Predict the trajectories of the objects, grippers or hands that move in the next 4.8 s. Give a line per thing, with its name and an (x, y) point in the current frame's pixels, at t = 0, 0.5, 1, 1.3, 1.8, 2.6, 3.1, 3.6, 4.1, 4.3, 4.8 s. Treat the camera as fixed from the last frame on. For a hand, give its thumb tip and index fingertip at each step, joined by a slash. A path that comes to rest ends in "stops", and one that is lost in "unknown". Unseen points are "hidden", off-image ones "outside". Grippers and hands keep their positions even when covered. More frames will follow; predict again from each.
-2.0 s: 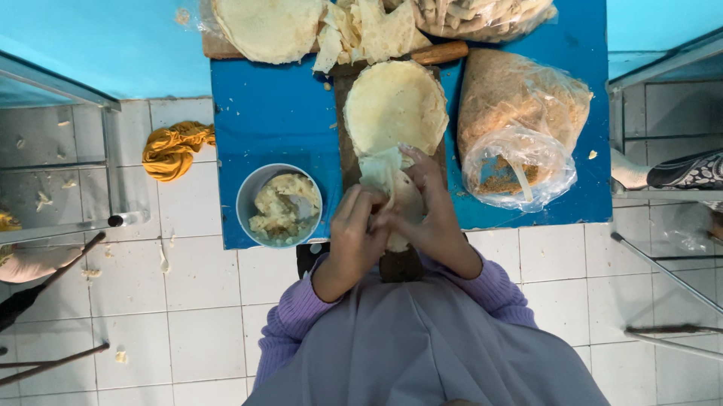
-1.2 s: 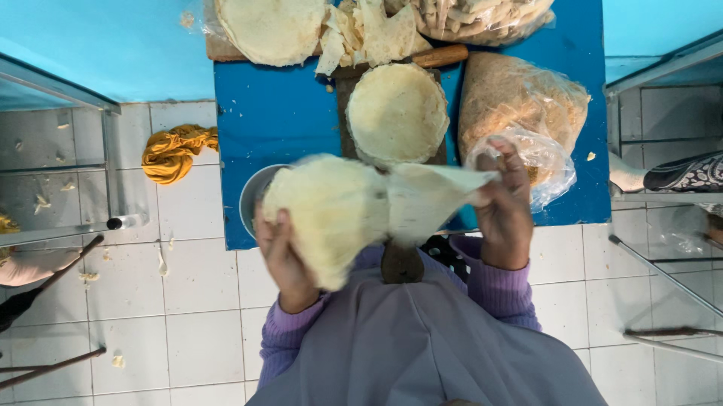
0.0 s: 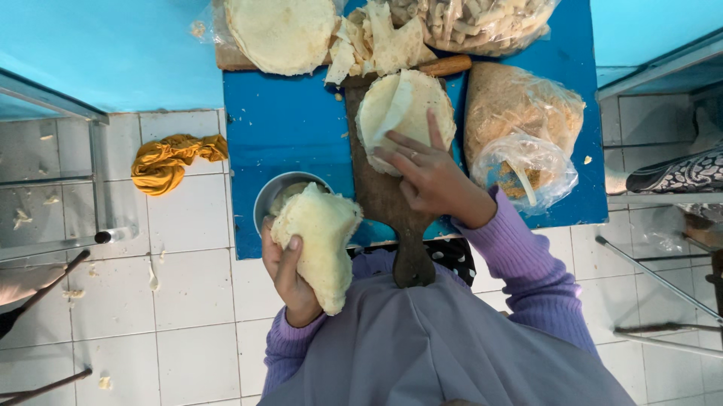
thin bunch of pale round wrappers: (319, 239) (332, 234) (362, 213) (383, 193) (319, 218) (356, 212) (374, 188) (393, 193) (384, 197) (383, 203) (311, 206)
single thin round wrapper: hidden hidden hidden hidden (473, 109) (405, 119) stops
single thin round wrapper: hidden hidden hidden hidden hidden hidden hidden hidden hidden (424, 182) (483, 83)
left hand: (294, 238)/(288, 204) (314, 231)/(306, 202) (345, 209)/(346, 195) (374, 205)/(374, 207) (291, 217)/(296, 190) (334, 210)/(337, 203) (373, 203)/(376, 201) (374, 213)/(378, 212) (385, 211)/(380, 185) (358, 197)/(370, 191) (277, 216)/(281, 194)
right hand: (412, 174)/(380, 151) (416, 167)/(408, 144) (405, 204)/(409, 164) (393, 209)/(398, 171) (489, 131)/(481, 111) (393, 175)/(386, 143) (394, 202)/(398, 187) (409, 200)/(418, 166) (407, 203)/(445, 160) (437, 186)/(464, 149) (478, 120)/(485, 93)

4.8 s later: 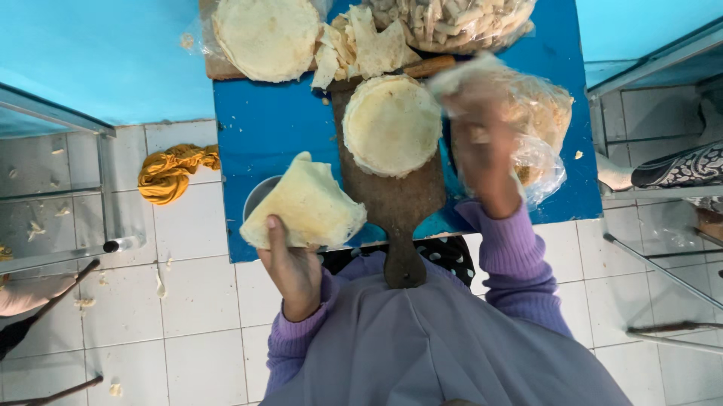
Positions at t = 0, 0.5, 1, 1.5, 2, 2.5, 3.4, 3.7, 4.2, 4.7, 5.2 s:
thin bunch of pale round wrappers: (303, 209) (316, 206) (372, 225) (378, 217) (400, 214) (403, 196) (288, 219) (298, 218) (371, 206) (391, 210) (393, 208)
single thin round wrapper: (465, 81) (391, 122) (392, 122) (392, 122) (392, 122) (392, 122) hidden hidden hidden hidden hidden
left hand: (269, 220)/(274, 198) (289, 218)/(288, 196) (366, 232)/(373, 196) (368, 222)/(369, 195) (386, 234)/(396, 205) (394, 212)/(386, 197) (267, 224)/(247, 231) (287, 221)/(267, 225) (368, 220)/(348, 185) (383, 226)/(381, 194) (377, 220)/(382, 198)
right hand: (464, 118)/(469, 91) (397, 167)/(378, 131) (399, 226)/(376, 178) (415, 214)/(419, 158) (424, 192)/(437, 177) (411, 199)/(424, 151) (403, 136)/(392, 108) (387, 156)/(373, 132) (383, 212)/(369, 161) (399, 215)/(388, 167) (406, 221)/(396, 175)

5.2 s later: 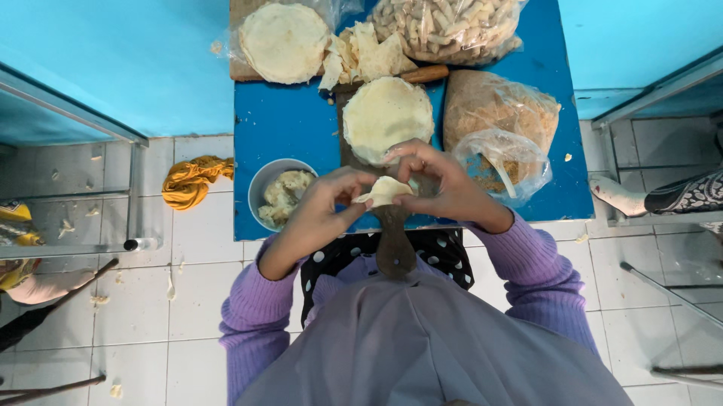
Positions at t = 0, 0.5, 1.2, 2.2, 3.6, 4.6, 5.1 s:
thin bunch of pale round wrappers: (384, 192) (382, 187) (393, 161) (389, 105) (359, 56) (385, 80) (388, 124)
left hand: (369, 204)/(375, 183) (362, 195)/(367, 184) (376, 165)/(365, 159) (357, 94)/(340, 94) (343, 35)/(335, 27) (332, 53)/(334, 51) (357, 124)/(352, 99)
right hand: (397, 206)/(387, 159) (407, 197)/(401, 143) (414, 158)/(405, 116) (414, 95)/(412, 49) (375, 20)/outside (413, 61)/(406, 20) (411, 107)/(404, 75)

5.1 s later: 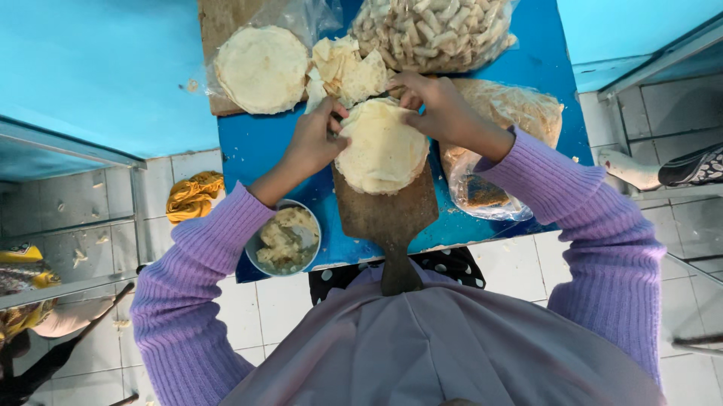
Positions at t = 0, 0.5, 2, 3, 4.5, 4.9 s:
thick stack of pale round wrappers: (262, 70) (263, 63) (391, 243) (399, 241) (281, 289) (269, 298)
single thin round wrapper: hidden hidden hidden hidden (446, 216) (445, 100)
left hand: (350, 143)/(342, 118) (299, 99)/(283, 67) (386, 258)/(381, 254) (397, 261)/(383, 259) (244, 283)/(258, 241) (230, 299)/(240, 252)
right hand: (405, 121)/(394, 89) (407, 196)/(383, 164) (397, 262)/(411, 219) (406, 266)/(418, 210) (472, 209)/(485, 157) (467, 119)/(478, 83)

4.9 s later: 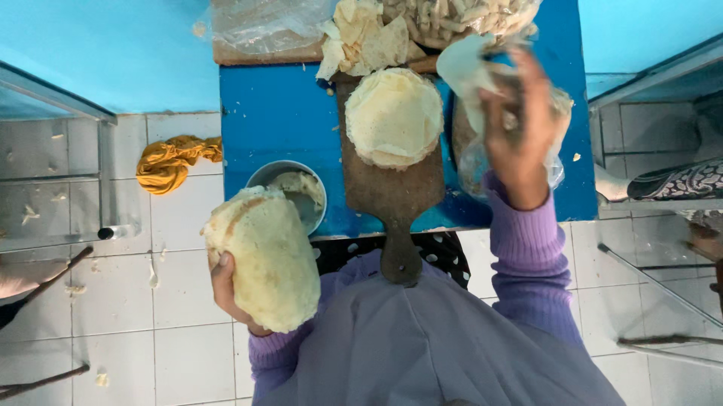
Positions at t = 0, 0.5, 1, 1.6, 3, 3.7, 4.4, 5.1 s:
thick stack of pale round wrappers: (265, 259) (321, 246) (373, 204) (383, 205) (331, 240) (373, 190) (366, 199) (375, 212)
single thin round wrapper: (470, 74) (395, 114) (394, 116) (394, 116) hidden hidden hidden hidden
left hand: (221, 258)/(233, 212) (300, 236)/(303, 205) (372, 213)/(365, 212) (388, 222)/(385, 202) (307, 246)/(300, 216) (374, 214)/(370, 199) (365, 214)/(362, 203) (361, 216)/(360, 200)
right hand: (486, 99)/(507, 59) (403, 159)/(379, 129) (376, 245)/(387, 176) (395, 224)/(412, 162) (402, 150)/(384, 112) (377, 235)/(391, 165) (376, 227)/(399, 156) (380, 224)/(402, 153)

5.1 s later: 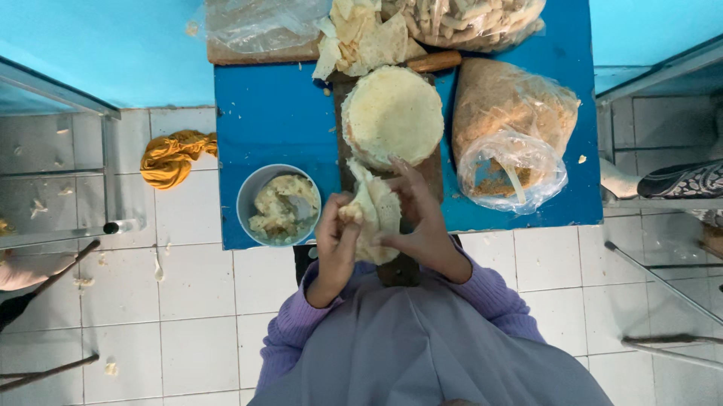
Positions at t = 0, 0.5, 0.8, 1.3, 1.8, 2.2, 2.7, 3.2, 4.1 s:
thick stack of pale round wrappers: (372, 214) (366, 220) (354, 236) (302, 241) (284, 241) (311, 234) (365, 196) (369, 213) (265, 231)
single thin round wrapper: hidden hidden hidden (410, 211) (391, 100) (393, 112) stops
left hand: (358, 218)/(356, 202) (371, 233)/(363, 206) (354, 243)/(352, 195) (274, 251)/(285, 190) (265, 254)/(281, 194) (305, 247)/(310, 202) (369, 218)/(359, 188) (355, 213)/(357, 198) (222, 234)/(237, 198)
right hand: (376, 227)/(399, 156) (382, 209)/(393, 144) (375, 228)/(371, 157) (425, 202)/(425, 135) (410, 123)/(375, 89) (396, 163)/(372, 126) (371, 230)/(382, 171) (403, 198)/(410, 150) (461, 113)/(495, 69)

